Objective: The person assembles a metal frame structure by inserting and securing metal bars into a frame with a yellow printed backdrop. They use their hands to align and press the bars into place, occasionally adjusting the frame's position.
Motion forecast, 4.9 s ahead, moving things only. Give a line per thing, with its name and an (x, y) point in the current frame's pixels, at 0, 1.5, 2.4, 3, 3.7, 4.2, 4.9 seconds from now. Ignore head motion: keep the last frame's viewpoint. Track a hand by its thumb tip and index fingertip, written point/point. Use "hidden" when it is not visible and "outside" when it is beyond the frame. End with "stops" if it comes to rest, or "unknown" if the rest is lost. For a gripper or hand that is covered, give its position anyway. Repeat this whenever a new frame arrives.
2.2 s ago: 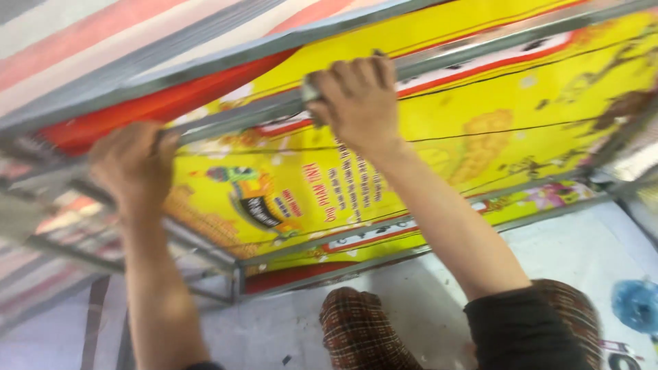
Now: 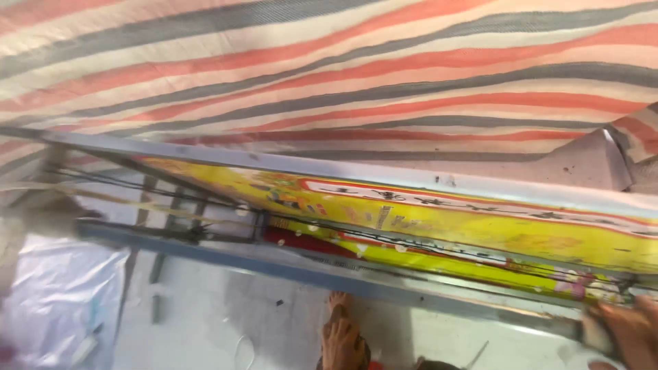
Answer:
folded sandpaper piece: hidden (152, 246) (192, 252) (622, 345) (598, 343) outside outside
left hand: (362, 340)/(356, 334) (124, 259)/(113, 225) (128, 255)/(128, 226) (329, 309)/(330, 274) (354, 309)/(336, 288) (354, 309)/(336, 283) (490, 344)/(464, 324)

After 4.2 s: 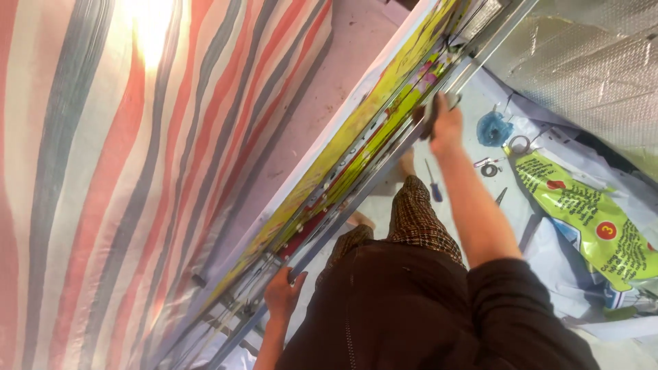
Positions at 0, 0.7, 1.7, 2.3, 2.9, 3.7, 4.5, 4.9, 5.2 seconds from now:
folded sandpaper piece: (427, 117) outside (490, 51) outside (474, 81) (430, 135) (408, 161) (495, 51) (490, 58)
left hand: (306, 272)/(294, 269) (354, 222)/(341, 227) (348, 225)/(343, 227) (351, 215)/(329, 214) (302, 237)/(289, 242) (302, 230)/(299, 232) (305, 227)/(301, 227) (410, 147)/(400, 154) (402, 156)/(406, 154)
right hand: (444, 91)/(432, 101) outside (507, 18)/(492, 39) outside (455, 81)/(459, 77) (423, 134)/(424, 128) (406, 156)/(405, 149) (484, 45)/(489, 43) (480, 47)/(482, 44)

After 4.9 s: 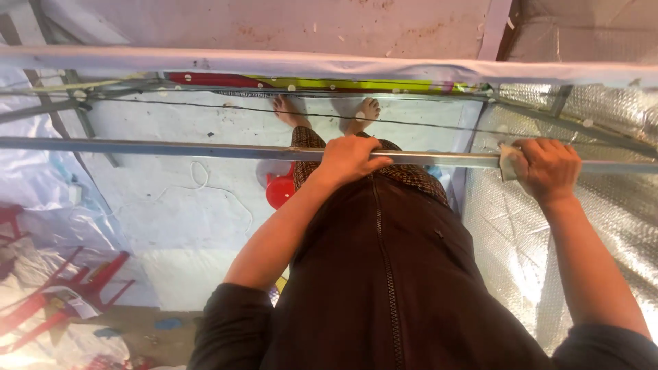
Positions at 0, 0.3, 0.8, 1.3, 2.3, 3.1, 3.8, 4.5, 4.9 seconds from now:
folded sandpaper piece: (512, 161) (504, 163) stops
left hand: (389, 162)/(374, 152) (375, 160)/(378, 158) (374, 157)/(378, 157) (373, 155)/(380, 156) (373, 158)/(383, 155) (375, 156)/(379, 155) (375, 158)/(378, 156) (375, 158)/(391, 145) (382, 159)/(394, 135)

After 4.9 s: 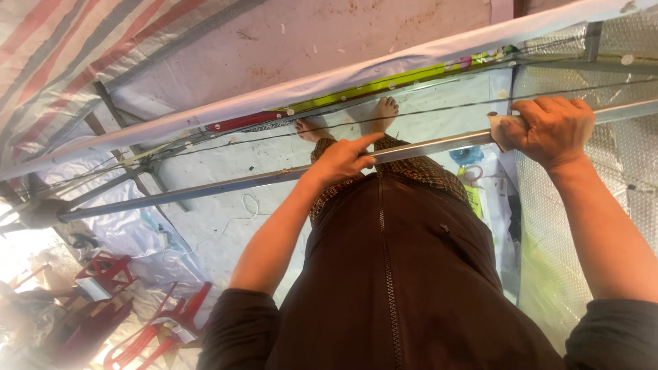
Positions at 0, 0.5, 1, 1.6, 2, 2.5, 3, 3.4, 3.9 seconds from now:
folded sandpaper piece: (502, 132) (468, 145) (290, 180) (206, 184) (198, 183) (238, 176) (133, 210) (87, 214) (99, 215)
left hand: (375, 161)/(383, 135) (269, 156)/(275, 151) (238, 197)/(213, 184) (270, 240)/(274, 234) (256, 243)/(255, 235) (183, 230)/(182, 222) (78, 227)/(49, 220) (71, 223)/(48, 214) (97, 211)/(89, 207)
right hand: (504, 113)/(518, 113) (455, 139)/(476, 126) (283, 180)/(295, 162) (205, 196)/(212, 175) (200, 197)/(202, 178) (244, 192)/(229, 159) (143, 215)/(116, 197) (99, 221)/(72, 205) (100, 221)/(109, 219)

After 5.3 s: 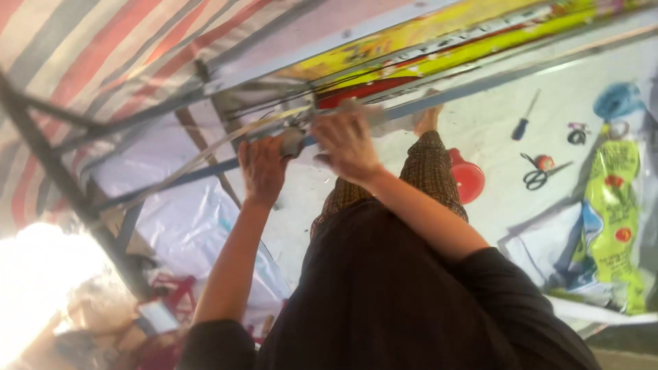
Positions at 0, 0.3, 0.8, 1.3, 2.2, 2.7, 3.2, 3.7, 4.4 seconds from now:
folded sandpaper piece: (290, 143) (303, 140) (413, 111) (409, 113) (291, 144) (467, 86) (493, 77) (583, 49) (554, 64)
grey-beige cloth rag: (360, 117) (592, 51) outside outside (652, 30) outside outside outside outside
left hand: (294, 155)/(278, 137) (299, 144)/(296, 141) (413, 114)/(407, 108) (408, 115)/(405, 109) (298, 151)/(286, 146) (460, 97)/(460, 77) (496, 89)/(489, 69) (583, 55)/(586, 36) (560, 57)/(547, 59)
right hand: (328, 143)/(326, 122) (522, 65)/(522, 48) outside outside (582, 46)/(621, 21) outside outside outside outside

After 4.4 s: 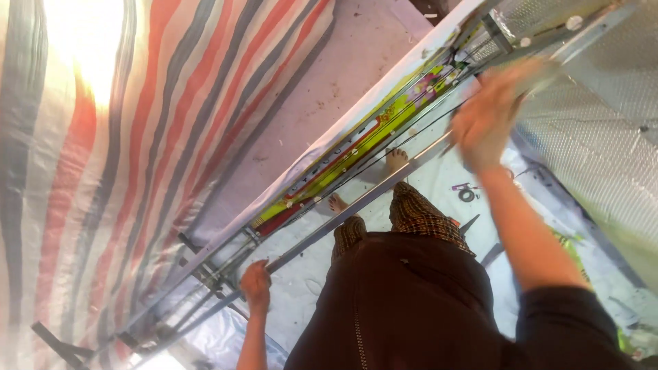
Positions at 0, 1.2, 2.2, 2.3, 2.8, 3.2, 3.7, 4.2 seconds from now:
folded sandpaper piece: (264, 267) (224, 296) (178, 336) (175, 339) (166, 342) (162, 354) (183, 335) (300, 248)
grey-beige cloth rag: (514, 87) (435, 155) (403, 167) (368, 196) (252, 276) (235, 287) (193, 328) (228, 298)
left hand: (260, 268)/(266, 260) (229, 287)/(216, 302) (176, 330)/(178, 337) (172, 333)/(175, 339) (160, 335)/(170, 333) (150, 350)/(164, 346) (186, 340)/(180, 327) (257, 290)/(236, 286)
right hand: (500, 95)/(507, 67) (414, 167)/(409, 158) (386, 163)/(391, 165) (358, 194)/(355, 194) (258, 283)/(236, 276) (244, 300)/(217, 292) (199, 346)/(189, 328) (300, 239)/(299, 236)

